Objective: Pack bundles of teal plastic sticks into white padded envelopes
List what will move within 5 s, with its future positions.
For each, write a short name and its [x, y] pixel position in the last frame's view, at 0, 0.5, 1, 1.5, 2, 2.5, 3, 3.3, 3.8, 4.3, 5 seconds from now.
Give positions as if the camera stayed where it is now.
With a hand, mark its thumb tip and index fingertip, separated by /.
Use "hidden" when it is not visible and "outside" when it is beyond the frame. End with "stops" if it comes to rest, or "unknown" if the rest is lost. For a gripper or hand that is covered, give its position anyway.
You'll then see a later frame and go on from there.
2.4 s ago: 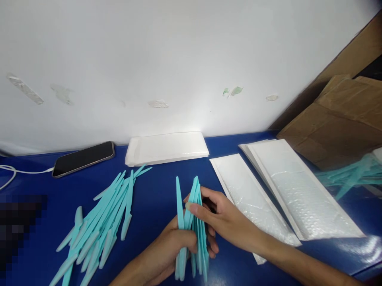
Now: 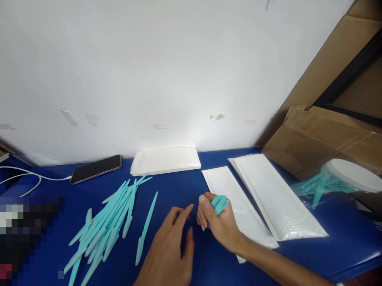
bundle of teal plastic sticks: [216, 207] [210, 203] [208, 203] [207, 203] [207, 203] [206, 203] [228, 207] [288, 145] [198, 160] [223, 160] [276, 106]
white padded envelope: [167, 160] [167, 160] [166, 160] [167, 161] [167, 161] [166, 160] [167, 146] [160, 179] [161, 184] [170, 186] [203, 192]
left hand: [192, 228]/[196, 208] [139, 158]/[135, 157] [134, 161]/[132, 162] [139, 163]/[134, 164] [135, 164]/[132, 165] [132, 158]/[134, 160] [140, 133]/[133, 124] [168, 114]/[157, 97] [171, 114]/[165, 113] [182, 137]/[198, 137] [238, 227]/[235, 203]
right hand: [197, 198]/[204, 223] [191, 199]/[204, 217] [191, 199]/[203, 214] [191, 199]/[202, 214] [190, 199]/[202, 214] [190, 199]/[201, 215] [217, 182]/[222, 211] [234, 117]/[225, 173] [176, 161]/[175, 168] [192, 165]/[193, 177] [279, 45]/[255, 118]

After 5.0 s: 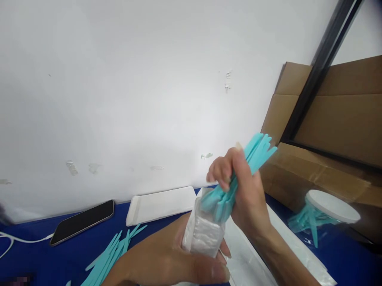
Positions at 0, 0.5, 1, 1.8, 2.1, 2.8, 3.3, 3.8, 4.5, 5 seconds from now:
bundle of teal plastic sticks: [238, 176] [231, 182] [238, 183] [194, 189] hidden hidden hidden hidden hidden hidden
white padded envelope: [203, 242] [209, 244] [217, 248] [189, 237] [187, 234] [178, 227] [178, 223] [178, 220] [186, 231] [198, 220]
left hand: [233, 278]/[232, 253] [238, 282]/[242, 264] outside/[241, 260] [217, 238]/[224, 228] [211, 232]/[217, 224] [184, 180]/[178, 167] [175, 176]/[172, 172] [156, 171]/[166, 176] [176, 178]/[181, 173] [189, 189]/[210, 198]
right hand: [231, 147]/[229, 181] [206, 166]/[217, 196] [210, 168]/[221, 201] [197, 179]/[185, 160] [207, 168]/[190, 175] [211, 178]/[198, 172] [198, 187]/[192, 184] [195, 190]/[199, 165] [199, 204]/[181, 181] [214, 174]/[215, 176]

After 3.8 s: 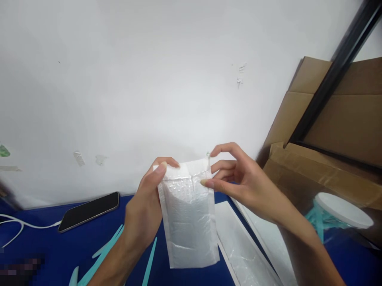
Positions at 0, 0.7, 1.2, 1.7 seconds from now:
white padded envelope: [189, 214] [198, 227] [210, 216] [251, 262]
left hand: [167, 165]/[176, 170] [188, 173]/[191, 168] [203, 184]/[221, 194] [231, 244]/[225, 261]
right hand: [206, 185]/[210, 160] [214, 199]/[195, 175] [228, 170]/[229, 172] [221, 206]/[221, 205]

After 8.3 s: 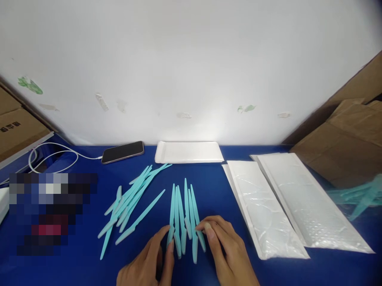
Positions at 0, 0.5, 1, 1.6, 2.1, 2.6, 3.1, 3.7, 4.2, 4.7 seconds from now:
teal plastic stick: [141, 217] hidden hidden [166, 220] [166, 220] [166, 220] hidden hidden hidden hidden
pair of teal plastic sticks: hidden hidden hidden [130, 200] [132, 200] [149, 216] [159, 217] [159, 219] hidden hidden
right hand: [208, 230]/[195, 228] [209, 228]/[196, 229] [209, 229]/[196, 229] [208, 230]/[195, 229] [207, 231]/[195, 230] [208, 230]/[195, 230] [208, 230]/[195, 231] [207, 231]/[195, 231] [207, 231]/[200, 216] [213, 233]/[207, 207]

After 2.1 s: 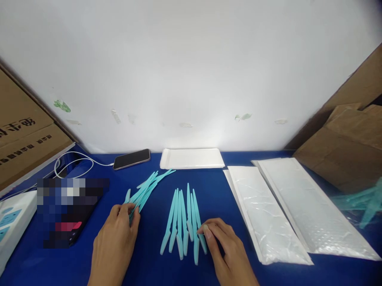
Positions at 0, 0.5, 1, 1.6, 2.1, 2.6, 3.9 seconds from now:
pair of teal plastic sticks: [140, 202] [155, 217] [164, 219] [163, 220] hidden hidden hidden
left hand: [137, 209]/[134, 209] [153, 223]/[148, 225] [161, 226]/[156, 221] [159, 229]/[155, 219] [168, 220]/[156, 214] [189, 218]/[182, 218] unknown
right hand: [207, 231]/[196, 231] [208, 230]/[197, 231] [208, 230]/[196, 231] [208, 232]/[197, 232] [208, 232]/[201, 218] [213, 234]/[208, 209] unknown

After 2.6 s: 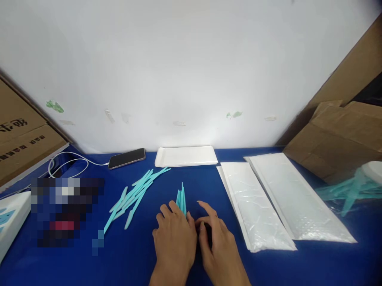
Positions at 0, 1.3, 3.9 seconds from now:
white padded envelope: [186, 156] [186, 156] [172, 224]

